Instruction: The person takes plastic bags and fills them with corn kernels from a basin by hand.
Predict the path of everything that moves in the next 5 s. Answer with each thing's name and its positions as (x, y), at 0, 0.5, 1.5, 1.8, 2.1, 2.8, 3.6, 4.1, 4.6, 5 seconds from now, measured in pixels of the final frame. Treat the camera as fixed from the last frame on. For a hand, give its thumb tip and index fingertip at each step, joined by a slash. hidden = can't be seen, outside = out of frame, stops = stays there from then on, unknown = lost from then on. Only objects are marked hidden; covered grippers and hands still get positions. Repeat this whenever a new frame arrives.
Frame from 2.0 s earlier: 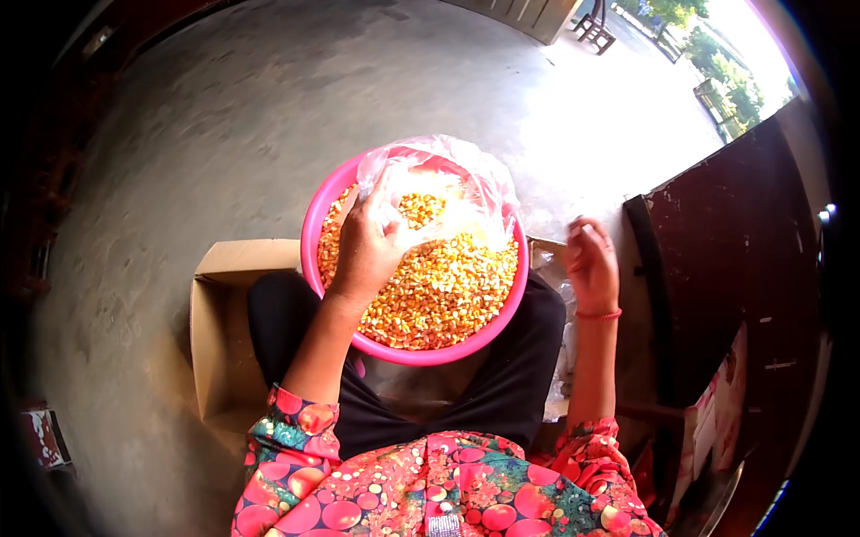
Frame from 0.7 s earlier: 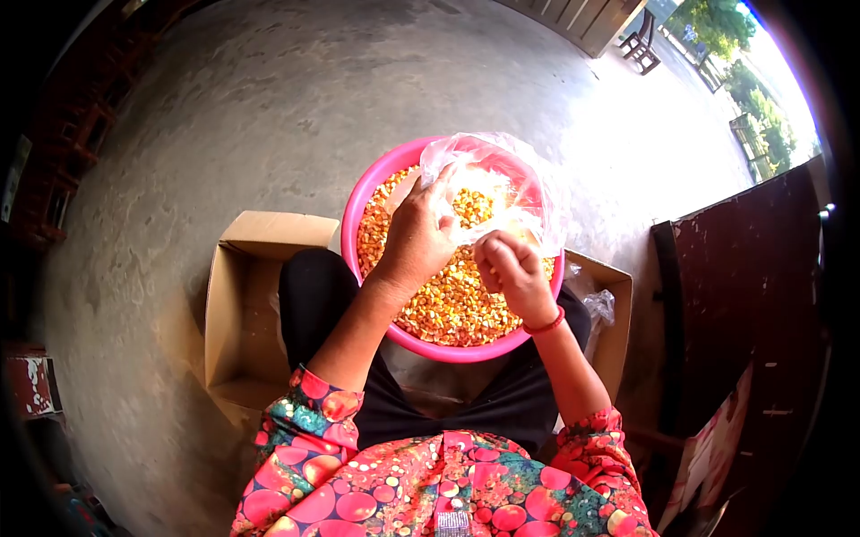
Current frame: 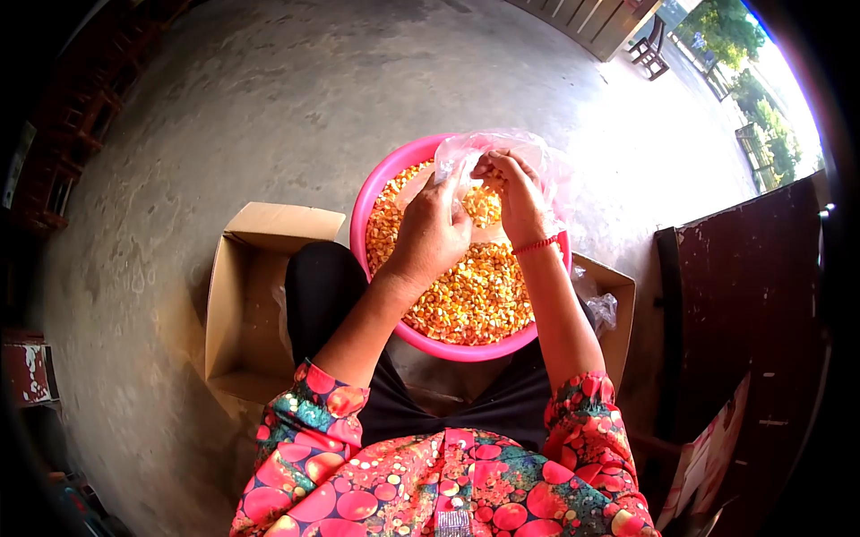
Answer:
left hand: (459, 211)/(466, 160) (458, 211)/(467, 157) (461, 212)/(469, 159) (462, 214)/(468, 161) (461, 215)/(468, 159) (461, 216)/(469, 164) (456, 211)/(465, 160) (460, 212)/(468, 158) (455, 211)/(457, 160) (448, 206)/(448, 158)
right hand: (498, 154)/(485, 157) (497, 223)/(480, 213) (481, 261)/(486, 257) (495, 242)/(495, 258) (541, 178)/(529, 207) (504, 162)/(482, 158) (493, 235)/(488, 224) (671, 199)/(647, 184) (572, 249)/(576, 200) (537, 211)/(540, 199)

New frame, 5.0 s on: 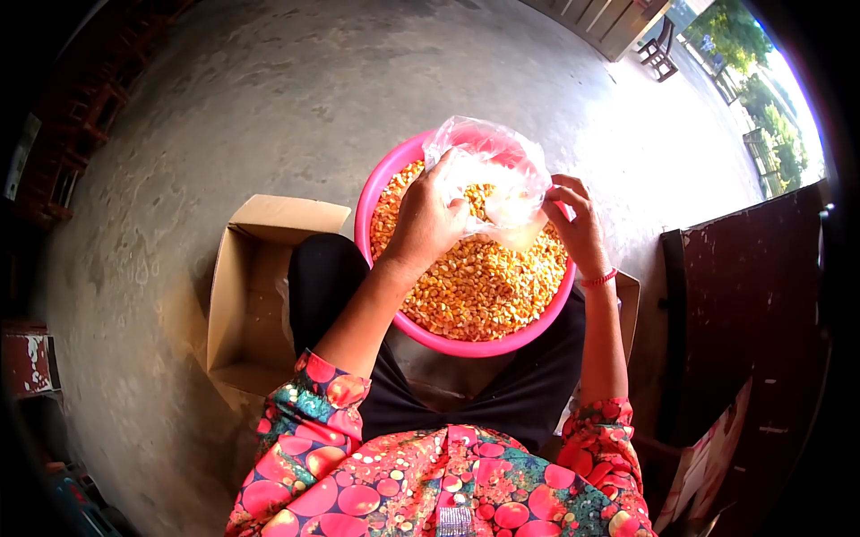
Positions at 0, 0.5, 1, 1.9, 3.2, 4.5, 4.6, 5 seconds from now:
clear plastic bag: (490, 180) (503, 179) (509, 182) (501, 173) (507, 180) (502, 178) (502, 176) (497, 183)
left hand: (452, 199)/(453, 152) (462, 201)/(465, 152) (463, 204)/(468, 154) (466, 206)/(475, 150) (468, 204)/(471, 154) (469, 206)/(477, 154) stops
right hand: (542, 207)/(546, 195) (553, 238)/(556, 225) (502, 245)/(507, 234) (546, 166)/(536, 191) (497, 256)/(499, 246) (520, 216)/(514, 247) (535, 181)/(527, 210) (528, 136)/(519, 151)

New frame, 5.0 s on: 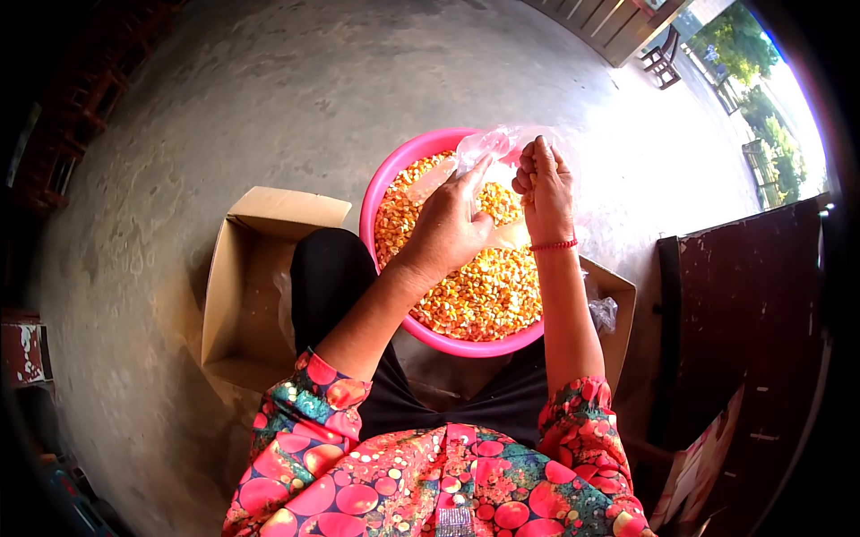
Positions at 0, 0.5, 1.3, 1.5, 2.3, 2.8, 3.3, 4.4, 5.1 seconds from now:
right hand: (540, 139)/(529, 154) (536, 164)/(515, 167) (466, 295)/(465, 279) (471, 280)/(475, 273) (560, 152)/(545, 166) (531, 152)/(512, 142) (517, 272)/(507, 267) (485, 256)/(489, 255) (559, 135)/(548, 148)

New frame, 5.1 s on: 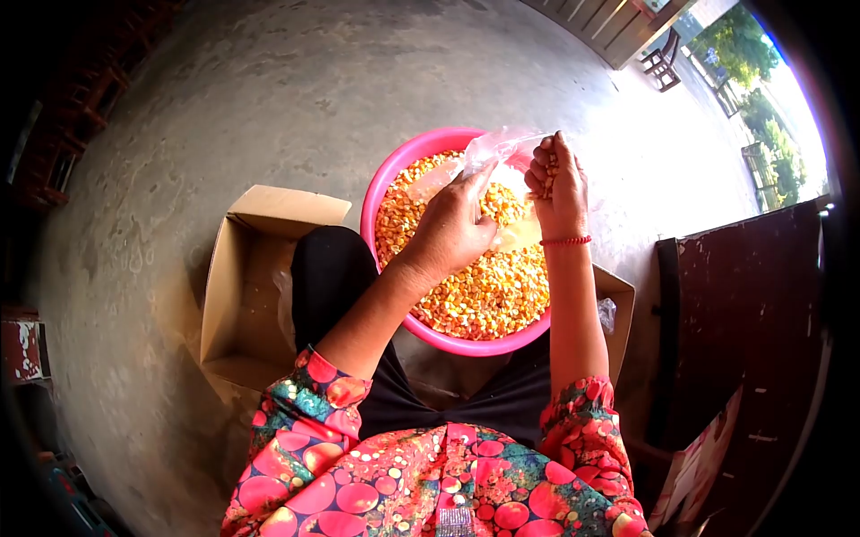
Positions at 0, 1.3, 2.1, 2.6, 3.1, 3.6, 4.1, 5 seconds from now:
clear plastic bag: (511, 185) (525, 195) (526, 197) (508, 188) (509, 189) (510, 179) (517, 183) (517, 184)
left hand: (483, 219)/(494, 165) (481, 207)/(495, 157) (475, 202)/(492, 146) (474, 202)/(486, 149) (481, 202)/(489, 153) (481, 199)/(490, 135) (479, 199)/(499, 140) (478, 202)/(496, 142)
right hand: (559, 135)/(548, 148) (462, 294)/(462, 277) (501, 246)/(498, 269) (542, 145)/(530, 163) (500, 158)/(491, 162) (519, 148)/(507, 145) (444, 292)/(431, 270) (472, 271)/(482, 271)

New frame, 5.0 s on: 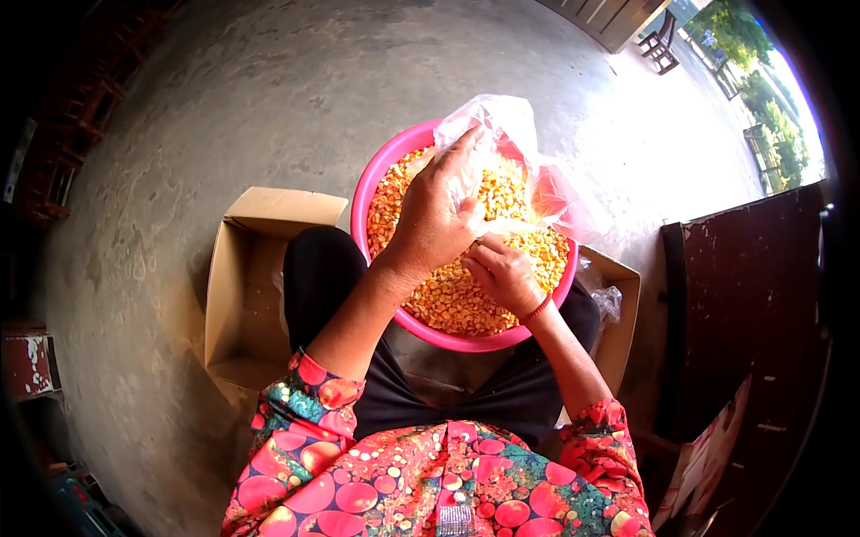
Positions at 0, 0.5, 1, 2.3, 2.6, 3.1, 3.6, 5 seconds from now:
right hand: (467, 265)/(478, 265) (510, 229)/(508, 262) (541, 119)/(531, 148) (520, 258)/(524, 247) (480, 262)/(482, 254) (461, 257)/(464, 253) (518, 226)/(511, 254) (463, 297)/(453, 279)

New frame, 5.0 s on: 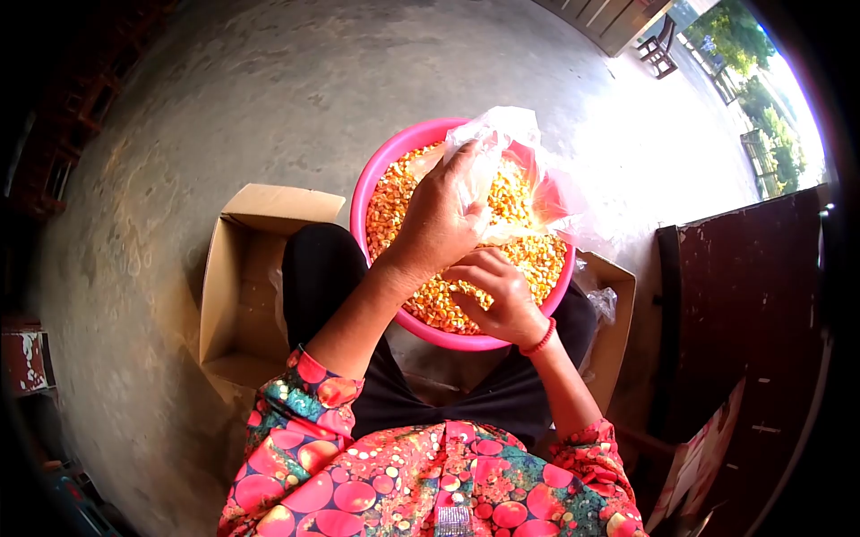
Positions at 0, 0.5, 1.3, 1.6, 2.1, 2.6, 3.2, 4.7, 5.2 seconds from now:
clear plastic bag: (515, 179) hidden hidden (516, 179) (505, 178) (505, 181) (512, 190) (556, 206) (572, 213)
right hand: (462, 296)/(452, 278) (448, 293)/(444, 278) (473, 258)/(477, 263) (522, 231)/(515, 259) (552, 142)/(545, 171) (527, 164)/(516, 160) (598, 228)/(591, 241) (655, 226)/(654, 188) (636, 269)/(633, 254)

